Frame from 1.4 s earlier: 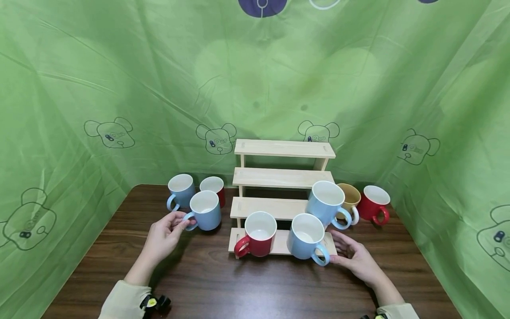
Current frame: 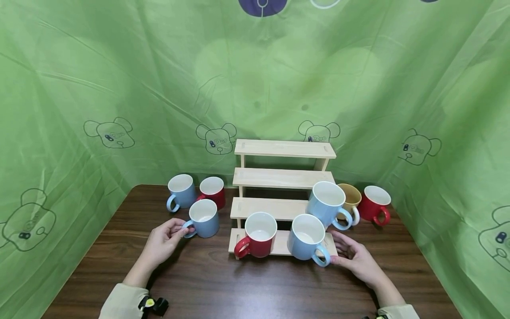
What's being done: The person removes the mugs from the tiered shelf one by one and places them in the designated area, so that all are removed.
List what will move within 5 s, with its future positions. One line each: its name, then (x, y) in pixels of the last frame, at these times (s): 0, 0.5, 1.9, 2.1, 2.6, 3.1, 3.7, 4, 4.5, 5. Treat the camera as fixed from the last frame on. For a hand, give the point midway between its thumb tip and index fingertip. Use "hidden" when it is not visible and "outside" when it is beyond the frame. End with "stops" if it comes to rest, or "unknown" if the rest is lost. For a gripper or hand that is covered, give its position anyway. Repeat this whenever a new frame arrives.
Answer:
left hand: (185, 230) (186, 232) (197, 222) (213, 230) (230, 240) stops

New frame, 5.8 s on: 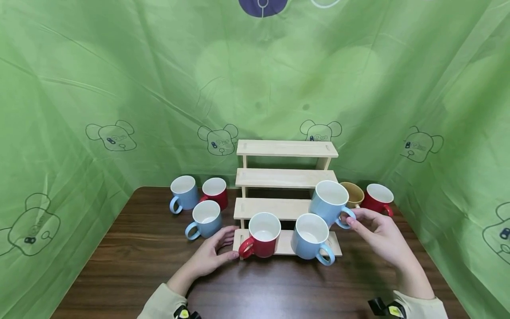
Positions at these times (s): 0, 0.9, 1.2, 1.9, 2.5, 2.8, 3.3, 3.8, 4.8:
light blue mug: (329, 202) (329, 202) (330, 202) (329, 202) (331, 202) (333, 201) (342, 197) (354, 190) (375, 197)
right hand: (347, 222) (347, 222) (347, 222) (348, 220) (352, 217) (354, 216) (363, 213) (378, 210) (399, 220)

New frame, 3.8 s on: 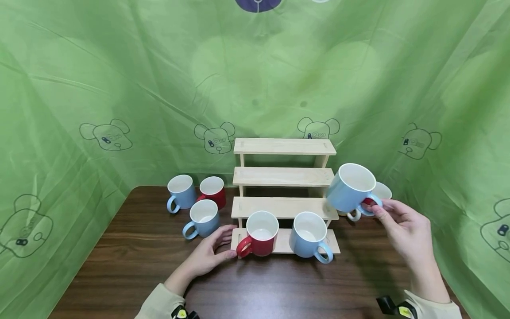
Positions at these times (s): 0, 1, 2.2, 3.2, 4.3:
light blue mug: (352, 188) (373, 195) (360, 219) (355, 228) (357, 230)
right hand: (376, 208) (397, 218) (382, 239) (377, 245) (377, 251)

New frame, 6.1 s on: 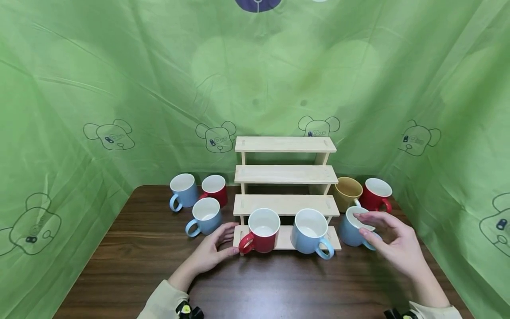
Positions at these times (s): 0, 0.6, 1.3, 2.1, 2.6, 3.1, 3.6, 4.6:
light blue mug: (309, 230) (309, 230) (309, 230) (311, 231) (311, 231) (311, 231) (310, 232) (320, 227)
right hand: (363, 226) (344, 226) (330, 242) (331, 240) (333, 245) (333, 249) (333, 251) (345, 246)

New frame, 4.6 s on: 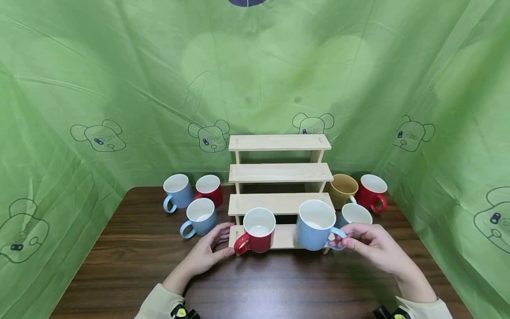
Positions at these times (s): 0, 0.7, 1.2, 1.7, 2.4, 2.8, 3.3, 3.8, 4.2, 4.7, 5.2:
light blue mug: (316, 225) (345, 206) (362, 200) (389, 197) (395, 206) (394, 210) (388, 217) (384, 220) stops
right hand: (341, 244) (370, 229) (388, 222) (411, 222) (412, 227) (411, 231) (405, 237) (399, 240) (401, 241) (404, 245) (404, 245)

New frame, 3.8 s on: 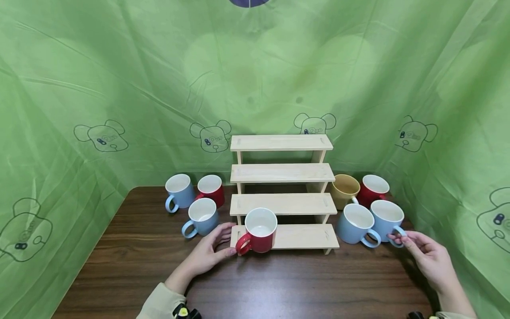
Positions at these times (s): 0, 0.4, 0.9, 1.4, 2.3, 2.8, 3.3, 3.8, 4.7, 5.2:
right hand: (401, 240) (403, 242) (406, 245) (406, 246) (385, 217) (344, 226) (330, 235) stops

